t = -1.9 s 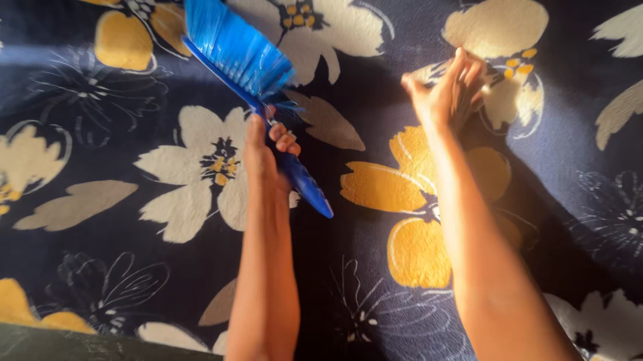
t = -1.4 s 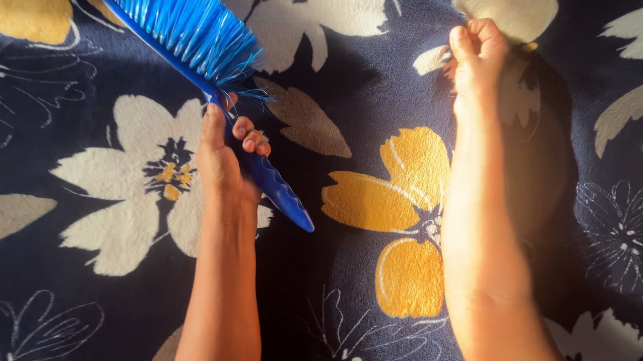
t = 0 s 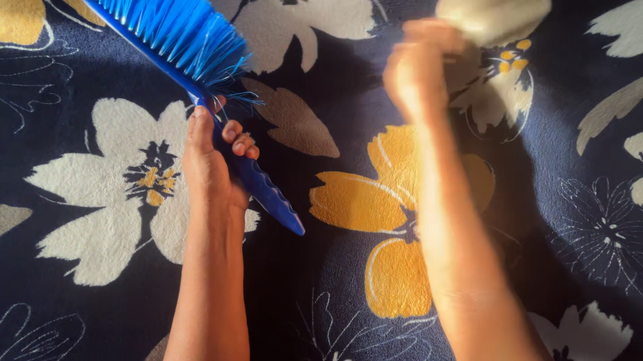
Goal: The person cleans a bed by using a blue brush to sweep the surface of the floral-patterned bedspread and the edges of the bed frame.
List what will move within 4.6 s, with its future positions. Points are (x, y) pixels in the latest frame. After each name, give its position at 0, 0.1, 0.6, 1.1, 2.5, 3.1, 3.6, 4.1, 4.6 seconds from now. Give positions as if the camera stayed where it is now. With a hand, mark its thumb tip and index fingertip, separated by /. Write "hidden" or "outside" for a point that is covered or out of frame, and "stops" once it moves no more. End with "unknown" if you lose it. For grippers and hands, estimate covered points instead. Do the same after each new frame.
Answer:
blue hand brush: (193, 84) (195, 82) (190, 83) (202, 59) outside (61, 153) (225, 227) (286, 288) outside
left hand: (195, 106)/(220, 101) (197, 105)/(220, 100) (196, 105)/(217, 100) (213, 101)/(239, 93) outside (68, 182)/(55, 153) (182, 271)/(197, 235) (219, 335)/(220, 298) outside
right hand: (357, 59)/(358, 34) (370, 51)/(374, 28) (483, 21)/(534, 4) (469, 177)/(482, 137) (481, 180)/(496, 153) (472, 235)/(491, 209) (470, 231)/(487, 210) (418, 243)/(439, 215) (398, 257)/(413, 239)

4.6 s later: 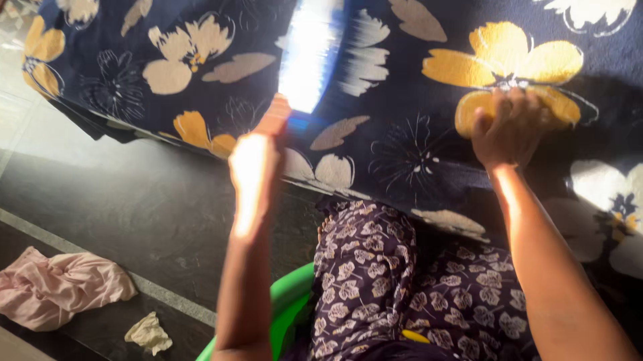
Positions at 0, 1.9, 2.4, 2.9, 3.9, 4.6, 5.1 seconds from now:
blue hand brush: (299, 90) (169, 181) (286, 94) (161, 80) (230, 80) (215, 45) (309, 36)
left hand: (285, 131)/(287, 101) (173, 212)/(158, 199) (268, 128)/(265, 105) (157, 99)/(151, 92) (220, 117)/(208, 114) (198, 66)/(193, 77) (282, 63)/(280, 67)

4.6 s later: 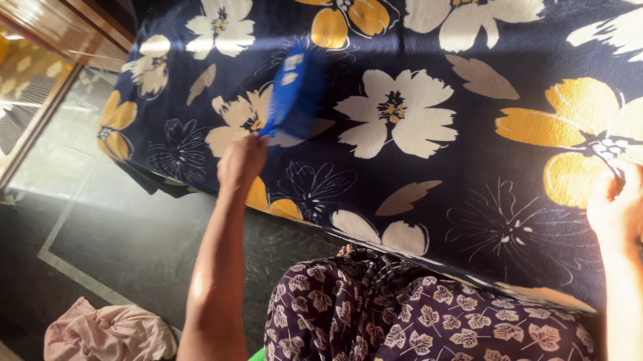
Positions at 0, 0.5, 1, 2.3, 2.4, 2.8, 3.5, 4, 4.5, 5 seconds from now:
blue hand brush: (281, 115) (380, 107) (284, 61) (245, 43) (279, 47) (234, 50) (219, 94) (267, 119) (238, 85) (202, 78)
left hand: (266, 136)/(258, 145) (353, 133)/(348, 135) (268, 71)/(264, 72) (236, 62)/(229, 61) (254, 71)/(249, 67) (223, 68)/(216, 68) (209, 111)/(205, 115) (238, 146)/(237, 142) (226, 121)/(226, 122) (202, 101)/(202, 107)

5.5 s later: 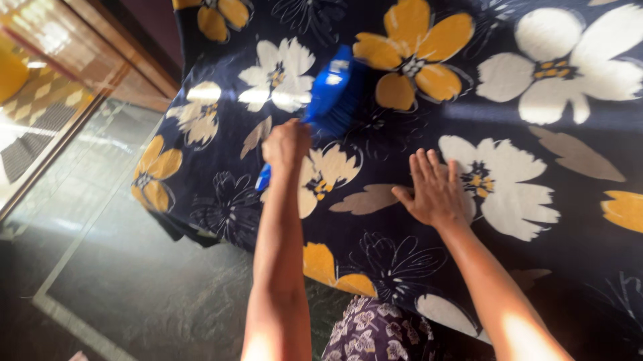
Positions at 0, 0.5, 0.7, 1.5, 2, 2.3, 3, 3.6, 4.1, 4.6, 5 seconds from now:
blue hand brush: (318, 110) (288, 184) (261, 202) (192, 272) (329, 150) (358, 104) (312, 96) outside outside outside outside
left hand: (305, 126)/(297, 130) (268, 213)/(267, 209) (251, 228)/(250, 228) (195, 303)/(191, 301) (316, 234)/(302, 214) (308, 166)/(286, 150) (302, 144)/(275, 132) (300, 132)/(272, 125) (403, 79)/(371, 44) (466, 31)/outside (460, 35)/outside
right hand: (394, 188)/(414, 153) (403, 180)/(433, 152) (413, 190)/(445, 163) (338, 231)/(352, 197) (338, 186)/(342, 184) (369, 124)/(380, 119) (321, 102)/(332, 94) outside outside outside outside

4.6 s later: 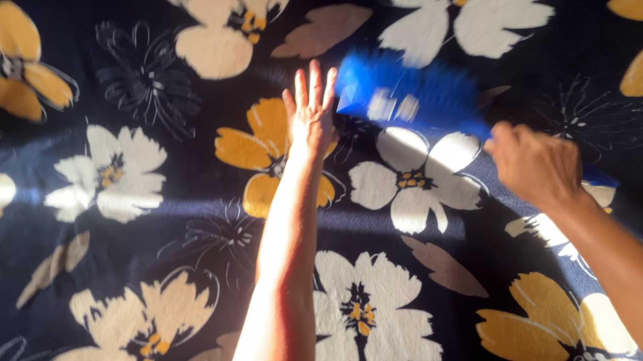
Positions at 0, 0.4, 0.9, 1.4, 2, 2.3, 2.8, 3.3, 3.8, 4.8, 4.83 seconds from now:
blue hand brush: (452, 115) (498, 72) (623, 71) (638, 85) (631, 87) (460, 212) (428, 129) (397, 67) (335, 45) (294, 70) (310, 70)
left hand: (334, 139)/(331, 71) (329, 142)/(329, 74) (389, 120)/(411, 47) (387, 120)/(409, 49) (371, 107)/(409, 53) (378, 122)/(403, 69) (350, 163)/(360, 125) (338, 181)/(343, 144) (300, 181)/(278, 140) (304, 165)/(274, 127) (306, 161)/(276, 122)
right hand: (494, 131)/(511, 131) (509, 110)/(525, 111) (620, 113)/outside (620, 127)/(633, 137) (615, 126)/(626, 140) (508, 218)/(514, 212) (462, 166)/(476, 159) (414, 111)/(426, 101) (338, 85)/(357, 77) (308, 99)/(326, 93) (322, 91)/(338, 88)

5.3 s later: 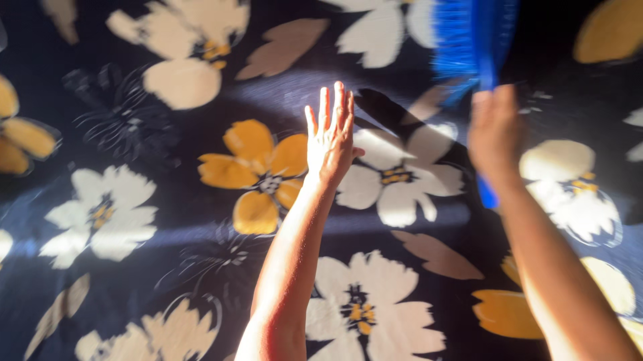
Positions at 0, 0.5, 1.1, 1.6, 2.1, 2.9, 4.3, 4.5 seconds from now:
blue hand brush: (484, 65) (580, 59) outside (548, 110) (465, 150) (546, 159) outside outside
left hand: (362, 155)/(351, 91) (386, 145)/(403, 72) (377, 140)/(400, 70) (381, 144)/(400, 71) (375, 127)/(397, 73) (363, 113)/(399, 76) (360, 124)/(397, 81) (361, 119)/(386, 79)
right hand: (473, 92)/(481, 99) (582, 88)/(591, 95) (631, 110)/(629, 116) (552, 141)/(555, 149) (507, 201)/(504, 200) (596, 199)/(606, 197) outside outside

